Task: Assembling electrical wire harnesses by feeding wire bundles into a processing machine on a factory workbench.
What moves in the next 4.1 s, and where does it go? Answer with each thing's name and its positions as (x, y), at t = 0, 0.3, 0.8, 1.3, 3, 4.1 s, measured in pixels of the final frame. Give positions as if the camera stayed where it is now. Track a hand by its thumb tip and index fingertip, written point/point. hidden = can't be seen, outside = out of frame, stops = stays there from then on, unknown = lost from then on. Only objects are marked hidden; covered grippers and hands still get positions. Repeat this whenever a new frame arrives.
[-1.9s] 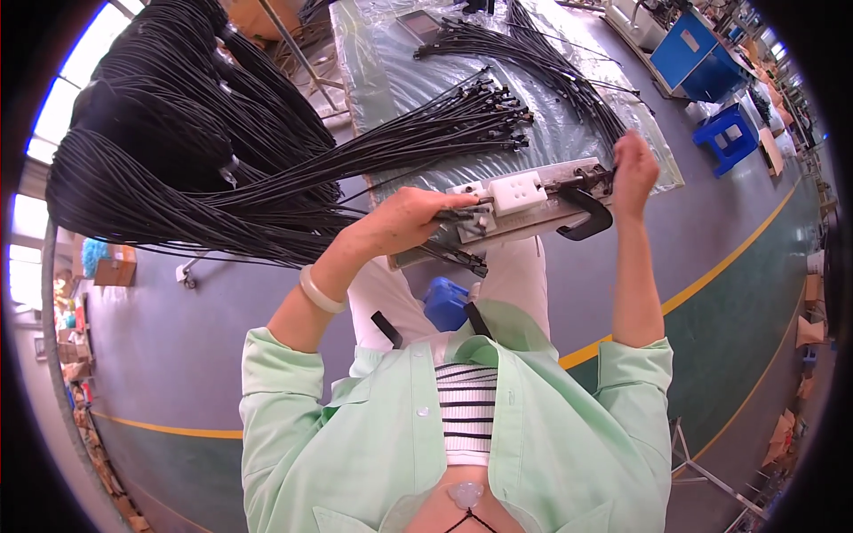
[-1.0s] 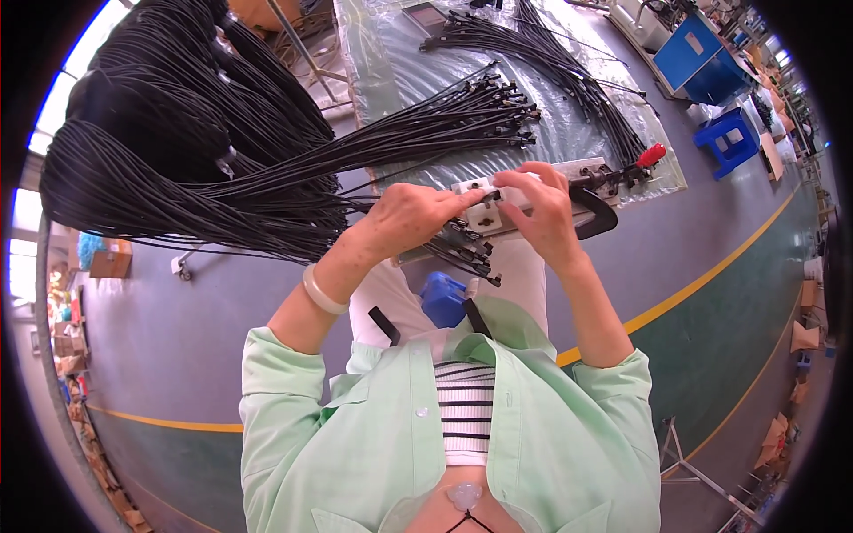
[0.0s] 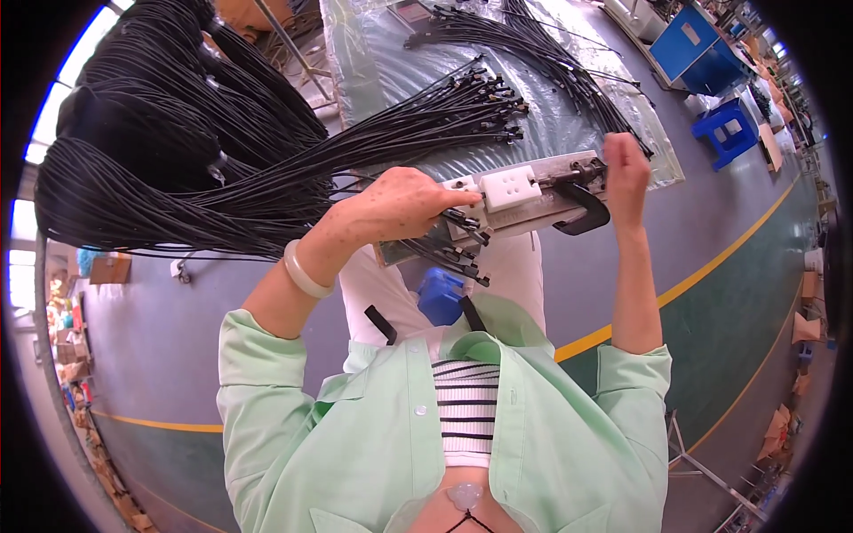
red-handled toggle clamp lever: (613, 157) (595, 159) (646, 148) (646, 148) (638, 156) (617, 154)
left hand: (423, 211)/(473, 202) (430, 209)/(471, 183) (426, 239)/(465, 207) (425, 231)/(455, 202) (421, 213)/(475, 197) (420, 220)/(472, 196)
right hand: (610, 135)/(604, 147) (608, 133)/(600, 147) (575, 166)/(574, 148) (476, 221)/(472, 199) (658, 118)/(640, 139) (615, 123)/(616, 149)

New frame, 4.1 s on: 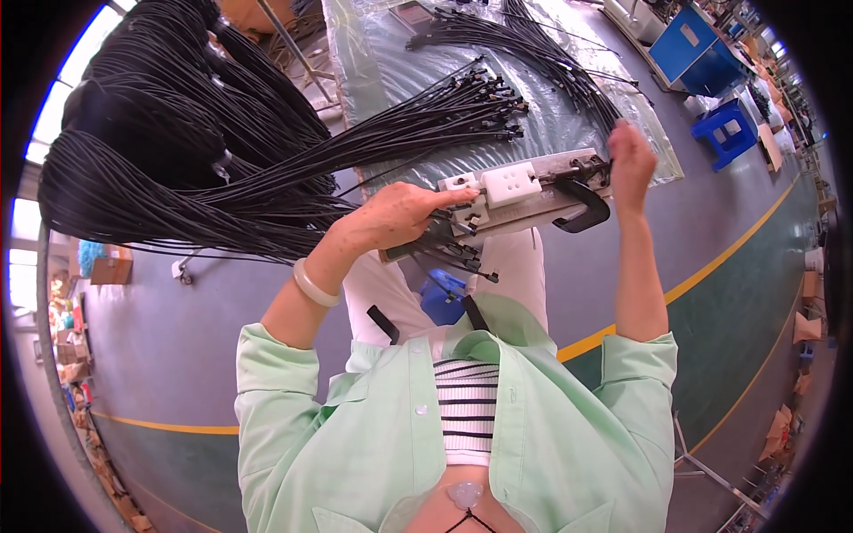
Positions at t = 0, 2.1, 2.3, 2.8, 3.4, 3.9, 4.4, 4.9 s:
red-handled toggle clamp lever: (618, 152) (617, 152) (616, 151) (644, 146) (644, 146) (646, 149) (641, 153) (639, 146)
bunch of black cables with connectors: (435, 240) (446, 239) (440, 237) (447, 249) (443, 243) (446, 242) (449, 256) (449, 252)
left hand: (425, 217)/(476, 193) (431, 208)/(483, 192) (431, 212)/(476, 188) (449, 236)/(480, 206) (428, 214)/(472, 188) (430, 213)/(484, 193) (444, 235)/(476, 216) (448, 234)/(463, 217)
right hand: (616, 122)/(617, 148) (639, 118)/(627, 134) (620, 123)/(614, 147) (490, 213)/(486, 193) (496, 193)/(501, 182) (661, 133)/(654, 130) (645, 121)/(643, 128) (478, 231)/(476, 217)

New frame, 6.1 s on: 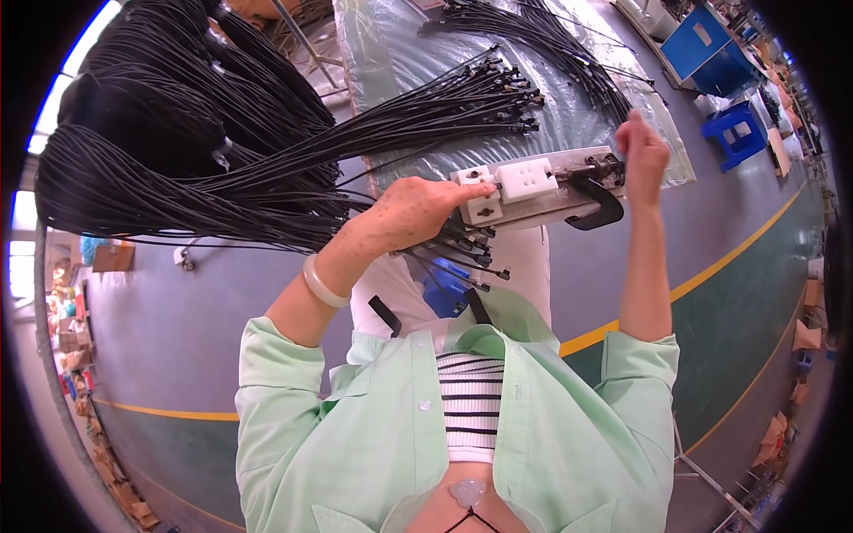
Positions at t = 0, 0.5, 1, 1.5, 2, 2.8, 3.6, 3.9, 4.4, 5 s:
red-handled toggle clamp lever: (626, 149) (669, 149) stops
bunch of black cables with connectors: (450, 240) (455, 246) (367, 265) hidden hidden hidden hidden hidden hidden hidden
bunch of black cables with connectors: hidden hidden hidden (431, 134) (432, 150) (460, 211) (442, 187) (438, 193) (455, 210) (472, 214)
left hand: (441, 205)/(493, 189) (439, 248)/(463, 208) (398, 181)/(402, 154) (408, 156)/(405, 141) (421, 178)/(418, 189) (476, 227)/(459, 235) (456, 198)/(459, 215) (451, 211)/(445, 202) (431, 209)/(479, 179) (435, 207)/(493, 188)
right hand: (630, 117)/(620, 135) (694, 128)/(679, 121) (662, 167)/(665, 154) (636, 165)/(634, 152) (514, 139)/(487, 125) (477, 182)/(454, 180) (486, 200)/(483, 184) (492, 198)/(483, 189) (505, 190)/(503, 185) (681, 132)/(677, 130)

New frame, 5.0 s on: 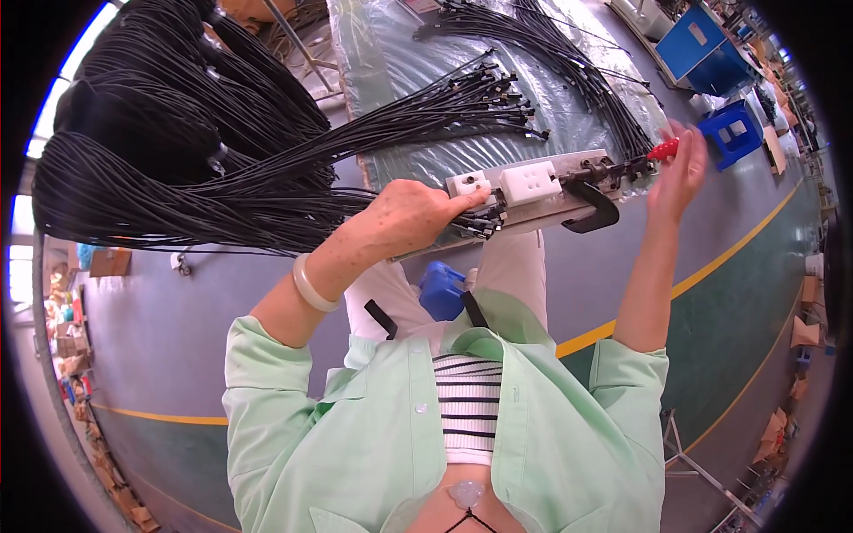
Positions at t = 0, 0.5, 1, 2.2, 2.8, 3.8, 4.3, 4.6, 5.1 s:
red-handled toggle clamp lever: (664, 149) (653, 155) (655, 149) (615, 156) (651, 149) (651, 149) (631, 157) (628, 155) (653, 148)
bunch of black cables with connectors: (467, 219) (446, 203) (451, 203) (456, 208) (443, 197) (455, 221) (463, 215) (448, 201) (451, 206)
left hand: (429, 213)/(487, 193) (447, 226)/(470, 206) (457, 221)/(463, 214) (441, 209)/(479, 190) (461, 224)/(462, 232) (440, 211)/(482, 193) (432, 209)/(485, 187) (434, 213)/(468, 191) (472, 229)/(473, 244)
right hand: (675, 133)/(671, 131) (668, 126)/(653, 132) (503, 206)/(494, 200) (622, 128)/(616, 148) (468, 221)/(466, 205) (506, 196)/(507, 173) (643, 127)/(633, 135) (637, 128)/(627, 140) (497, 207)/(493, 189)

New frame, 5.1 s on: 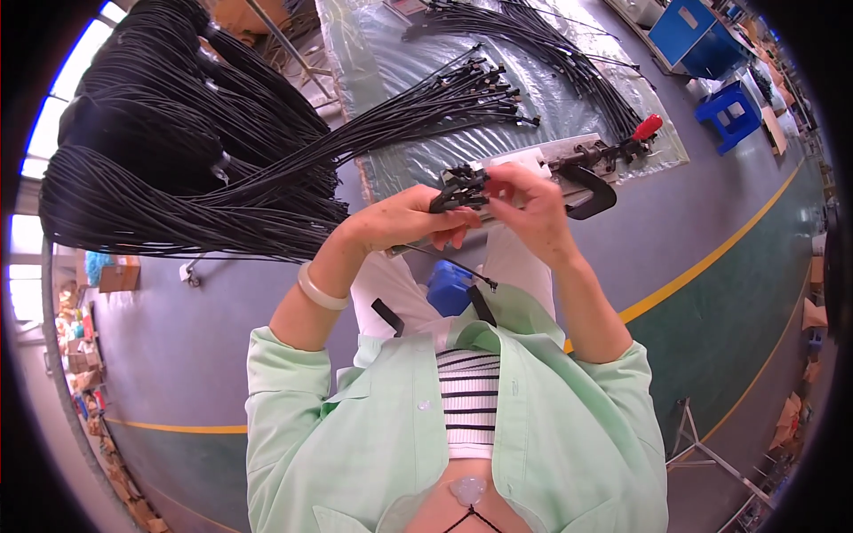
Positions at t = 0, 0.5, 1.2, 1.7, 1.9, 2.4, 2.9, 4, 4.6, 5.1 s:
red-handled toggle clamp lever: (646, 128) (646, 128) (600, 144) (655, 137) (603, 147) (646, 129) (646, 129) (646, 129) (626, 136) (646, 134)
bunch of black cables with connectors: (450, 197) (433, 189) (450, 212) (461, 207) (458, 208) (429, 190) (445, 203) (453, 214) (462, 219) (440, 202)
left hand: (472, 218)/(474, 234) (445, 203)/(447, 203) (431, 213)/(474, 181) (437, 208)/(484, 184) (438, 211)/(482, 184) (457, 208)/(464, 222) (451, 224)/(469, 213) (428, 201)/(481, 180) (432, 204)/(484, 184) (445, 215)/(473, 190)
right hand: (496, 196)/(491, 178) (488, 189)/(487, 176) (592, 136)/(599, 125) (673, 115)/(660, 111) (599, 123)/(601, 132) (595, 134)/(604, 123) (484, 204)/(482, 190) (548, 157)/(550, 146) (629, 103)/(619, 124) (645, 102)/(638, 114)

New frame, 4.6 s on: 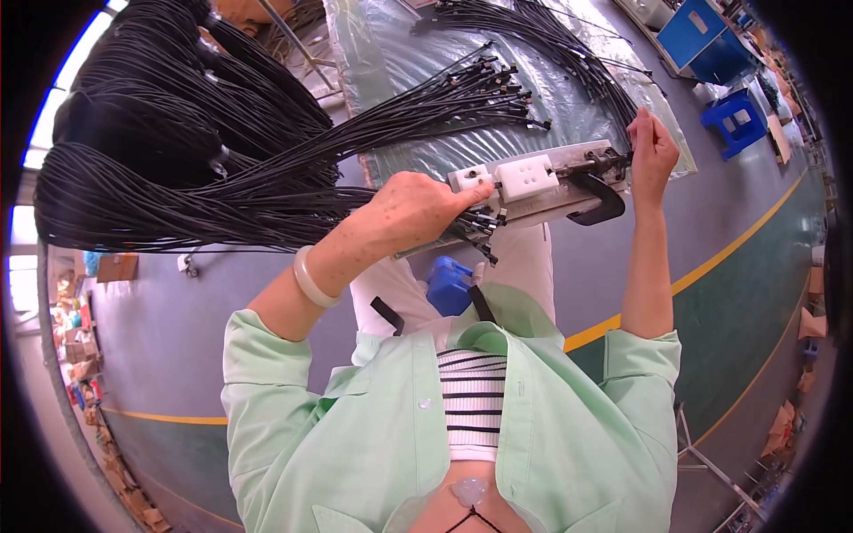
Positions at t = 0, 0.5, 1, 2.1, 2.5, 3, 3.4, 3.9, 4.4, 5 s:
red-handled toggle clamp lever: (636, 144) (655, 142) (657, 142) (657, 142) (607, 154) (654, 144) (654, 144) (654, 144) (620, 150) (655, 146)
bunch of black cables with connectors: (465, 223) (443, 206) (451, 204) (461, 210) (461, 212) (459, 221) (476, 233) (453, 225) (456, 220) (465, 220)
left hand: (434, 206)/(488, 187) (448, 219)/(478, 194) (462, 231)/(456, 237) (435, 198)/(487, 185) (433, 207)/(490, 185) (448, 230)/(478, 206) (461, 214)/(479, 195) (436, 206)/(481, 179) (424, 204)/(490, 181) (428, 209)/(490, 188)
right hand: (640, 109)/(628, 130) (656, 109)/(648, 121) (474, 213)/(472, 189) (633, 137)/(652, 132) (608, 122)/(610, 140) (612, 135)/(615, 128) (494, 223)/(475, 205) (510, 192)/(503, 188) (614, 132)/(621, 120) (666, 111)/(652, 126)

